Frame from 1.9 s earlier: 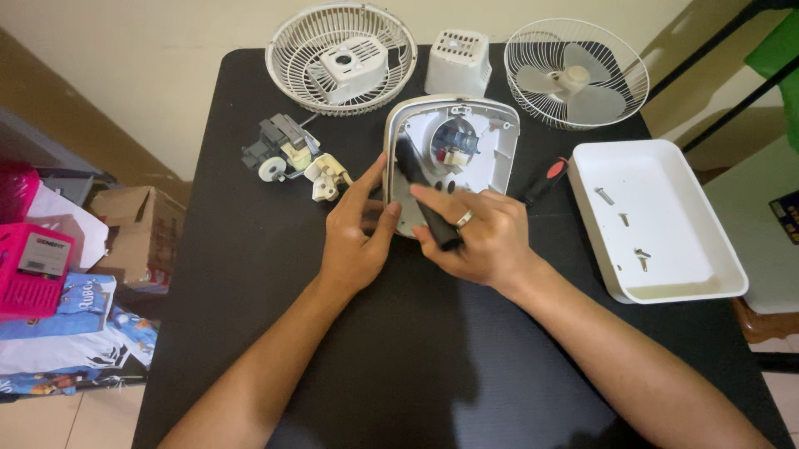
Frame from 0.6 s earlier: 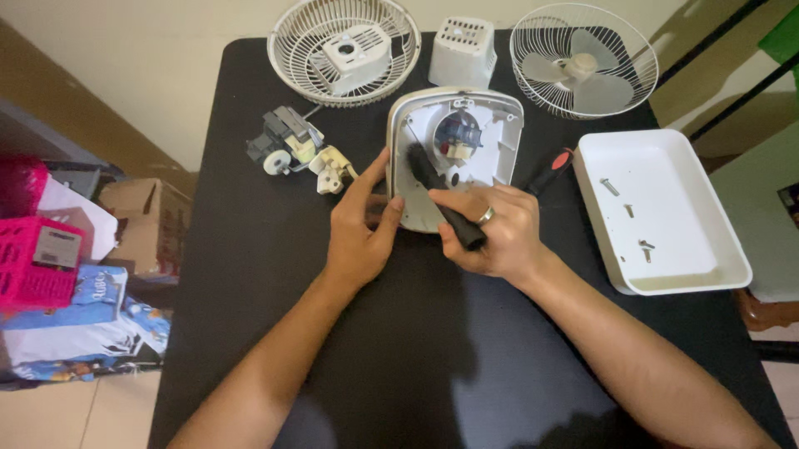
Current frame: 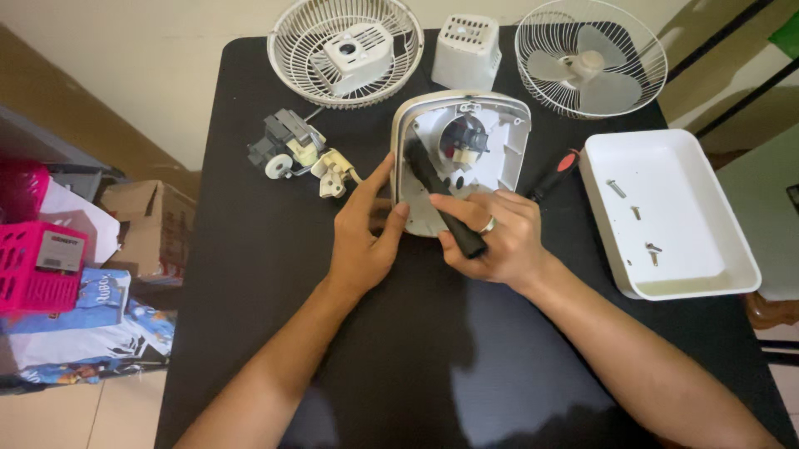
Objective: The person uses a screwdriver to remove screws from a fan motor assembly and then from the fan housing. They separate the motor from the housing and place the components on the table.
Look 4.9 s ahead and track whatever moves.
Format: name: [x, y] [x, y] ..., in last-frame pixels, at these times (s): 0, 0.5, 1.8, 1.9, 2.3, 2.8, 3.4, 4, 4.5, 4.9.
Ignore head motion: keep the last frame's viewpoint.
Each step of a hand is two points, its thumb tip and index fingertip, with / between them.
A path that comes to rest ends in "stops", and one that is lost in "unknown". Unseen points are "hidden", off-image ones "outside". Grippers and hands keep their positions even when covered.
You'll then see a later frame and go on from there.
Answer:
black cleaning brush: [444, 202] [448, 203] [442, 209] [442, 217] [449, 197] [451, 214] [447, 222] [445, 208] [447, 214] [446, 207]
right hand: [447, 228]/[442, 198] [452, 224]/[444, 197] [445, 233]/[434, 206] [445, 238]/[435, 215] [455, 224]/[445, 197] [453, 232]/[444, 211] [449, 236]/[439, 216] [447, 230]/[439, 205] [449, 234]/[439, 212] [447, 231]/[439, 201]

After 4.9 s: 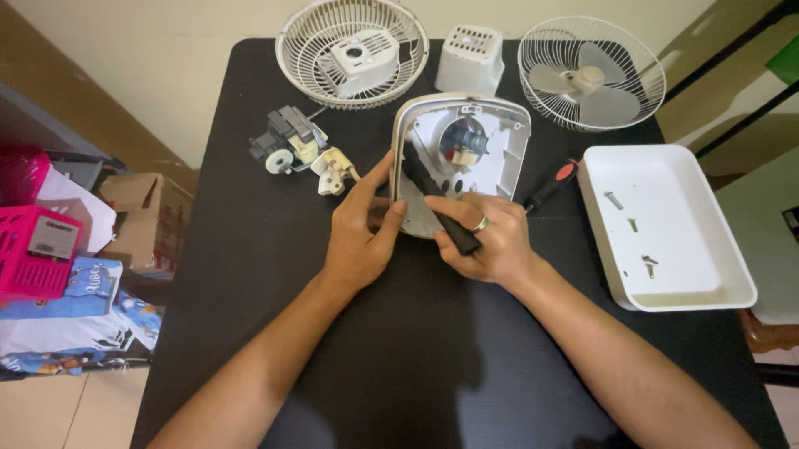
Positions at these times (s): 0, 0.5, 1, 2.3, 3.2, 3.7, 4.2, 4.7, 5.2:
black cleaning brush: [441, 206] [456, 216] [454, 207] [447, 205] [442, 207] [444, 205] [443, 212] [457, 197] [456, 213]
right hand: [441, 230]/[434, 199] [454, 228]/[449, 211] [458, 225]/[451, 205] [445, 226]/[442, 199] [438, 230]/[436, 201] [445, 223]/[441, 190] [446, 229]/[438, 199] [458, 215]/[456, 189] [452, 227]/[452, 202]

